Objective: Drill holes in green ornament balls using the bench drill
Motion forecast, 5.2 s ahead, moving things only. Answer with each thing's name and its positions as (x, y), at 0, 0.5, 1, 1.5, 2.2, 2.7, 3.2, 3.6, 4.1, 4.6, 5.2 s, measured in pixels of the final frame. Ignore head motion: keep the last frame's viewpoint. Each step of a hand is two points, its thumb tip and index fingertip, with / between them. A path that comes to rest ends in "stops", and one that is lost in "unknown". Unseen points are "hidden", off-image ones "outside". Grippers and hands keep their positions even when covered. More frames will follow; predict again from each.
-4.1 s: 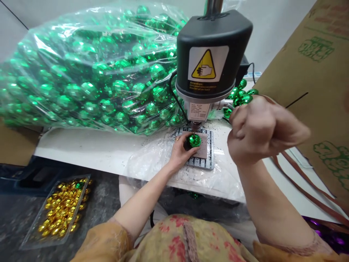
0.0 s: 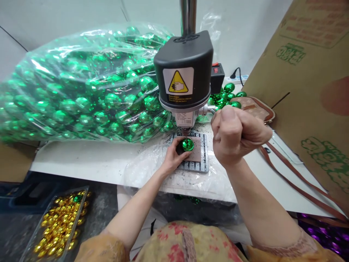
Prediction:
drill press feed lever: (216, 114) (213, 116) (213, 115) (214, 114) (220, 105) (235, 105) (243, 105) (227, 107) (228, 107) (227, 106) (218, 113)
green ornament ball: (188, 145) (187, 145) (187, 146) (188, 145) (196, 206) hidden hidden hidden hidden hidden hidden
green ornament ball: hidden hidden hidden hidden hidden hidden (239, 122) (196, 158) (180, 143) (186, 145) (187, 144)
left hand: (192, 151)/(187, 138) (192, 152)/(186, 138) (192, 152)/(186, 138) (192, 151)/(186, 138) (194, 212)/(205, 211) unknown
right hand: (224, 108)/(224, 139) (221, 117)/(229, 144) unknown

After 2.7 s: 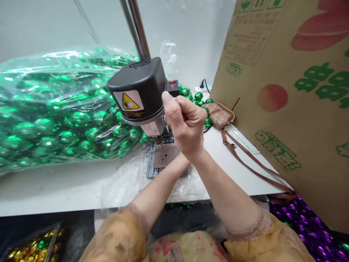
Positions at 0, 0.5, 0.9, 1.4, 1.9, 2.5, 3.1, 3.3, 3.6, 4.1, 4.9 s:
drill press feed lever: (176, 118) (182, 117) (171, 120) (169, 120) (169, 119) (167, 125) (167, 128) (168, 128) (168, 129) (166, 128) (167, 121)
green ornament ball: hidden (206, 126) (173, 165) (158, 153) (165, 153) (165, 153) (165, 154) (165, 153) (166, 153) (166, 153) (181, 208)
right hand: (164, 95)/(177, 124) (159, 95)/(178, 122) (165, 97)/(173, 124) (167, 97)/(175, 125) (165, 97)/(176, 126) (169, 121)/(180, 144) (169, 128)/(180, 148) (166, 129)/(180, 149) (169, 135)/(188, 151) (166, 122)/(180, 146) (165, 94)/(178, 126)

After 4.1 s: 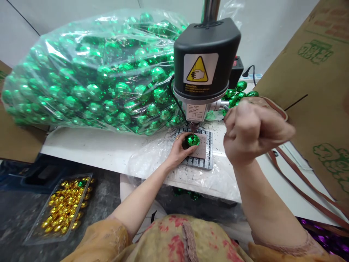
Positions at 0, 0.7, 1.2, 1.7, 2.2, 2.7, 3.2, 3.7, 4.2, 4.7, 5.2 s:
drill press feed lever: (228, 110) (241, 101) (252, 99) (267, 97) (251, 98) (249, 97) (247, 96) (244, 99) (232, 107) (228, 111) hidden
green ornament ball: (193, 140) (195, 195) hidden hidden hidden hidden hidden hidden hidden hidden hidden
green ornament ball: hidden hidden hidden hidden (195, 152) (187, 138) (190, 140) (193, 140) stops
left hand: (197, 146)/(193, 134) (188, 204)/(203, 203) unknown
right hand: (234, 102)/(240, 136) (260, 58)/(255, 109) (261, 59)/(259, 107) (253, 60)/(259, 104) (263, 63)/(251, 110) (265, 62)/(249, 110) (255, 61)/(250, 109) (255, 69)/(246, 116) (243, 106)/(240, 137) (233, 117)/(238, 141) unknown

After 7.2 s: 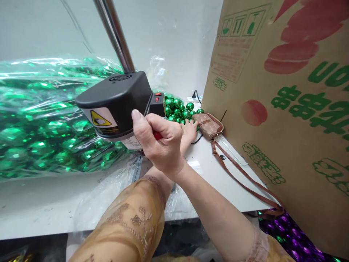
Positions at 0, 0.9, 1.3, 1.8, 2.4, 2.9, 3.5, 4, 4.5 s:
drill press feed lever: (156, 135) (153, 137) (141, 141) (141, 139) (140, 139) (138, 139) (143, 143) (144, 143) (147, 145)
green ornament ball: hidden (169, 186) (138, 174) (145, 166) (149, 165) (152, 166) stops
left hand: (205, 126)/(203, 124) (170, 191)/(174, 184) (135, 173)/(134, 163) (144, 169)/(140, 158) (152, 169)/(146, 158) (157, 172)/(149, 160) stops
right hand: (129, 116)/(155, 141) (134, 115)/(156, 142) (133, 120)/(151, 146) (133, 123)/(151, 147) (133, 122)/(151, 146) (134, 122)/(150, 149) (142, 144)/(158, 164) (142, 148)/(160, 166) (143, 156)/(164, 172)

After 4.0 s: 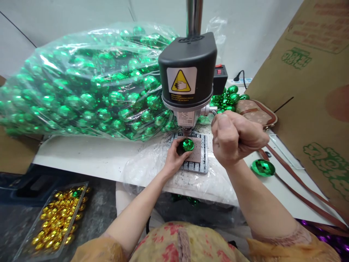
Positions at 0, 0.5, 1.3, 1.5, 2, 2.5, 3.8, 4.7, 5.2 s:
drill press feed lever: (216, 114) (215, 117) (221, 112) (223, 112) (244, 104) (244, 104) (228, 106) (213, 118) (213, 118)
green ornament ball: (188, 145) (188, 145) (186, 164) (195, 208) hidden hidden hidden hidden hidden
green ornament ball: (263, 168) (263, 168) (263, 168) (263, 168) (263, 168) hidden (190, 145) stops
left hand: (193, 151)/(186, 139) (192, 151)/(186, 139) (191, 176)/(190, 163) (190, 215)/(202, 216) (235, 200)/(239, 200) unknown
right hand: (218, 118)/(227, 143) (213, 128)/(229, 150) (231, 74)/(233, 117) (230, 75)/(234, 119) (230, 72)/(234, 108) (231, 72)/(223, 108) (229, 75)/(237, 117) (221, 116)/(227, 145) (216, 126)/(229, 148)

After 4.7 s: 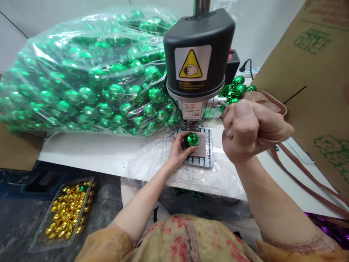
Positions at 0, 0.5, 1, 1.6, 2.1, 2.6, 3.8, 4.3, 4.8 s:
drill press feed lever: (226, 107) (224, 108) (229, 106) (232, 100) (238, 102) (260, 85) (249, 88) (245, 90) (246, 89)
green ornament ball: (193, 140) (192, 139) (192, 140) (178, 160) (192, 195) hidden hidden hidden hidden
green ornament ball: hidden hidden hidden hidden hidden hidden (180, 145) (184, 138) (190, 139)
left hand: (198, 146)/(191, 134) (197, 146)/(191, 134) (197, 146)/(190, 134) (180, 164)/(172, 151) (185, 207)/(198, 200) unknown
right hand: (236, 104)/(240, 137) (230, 116)/(241, 141) (232, 101)/(239, 133) (259, 47)/(249, 104) (262, 45)/(252, 105) (260, 40)/(254, 98) (268, 41)/(248, 100) (266, 45)/(248, 102) (264, 45)/(249, 104)

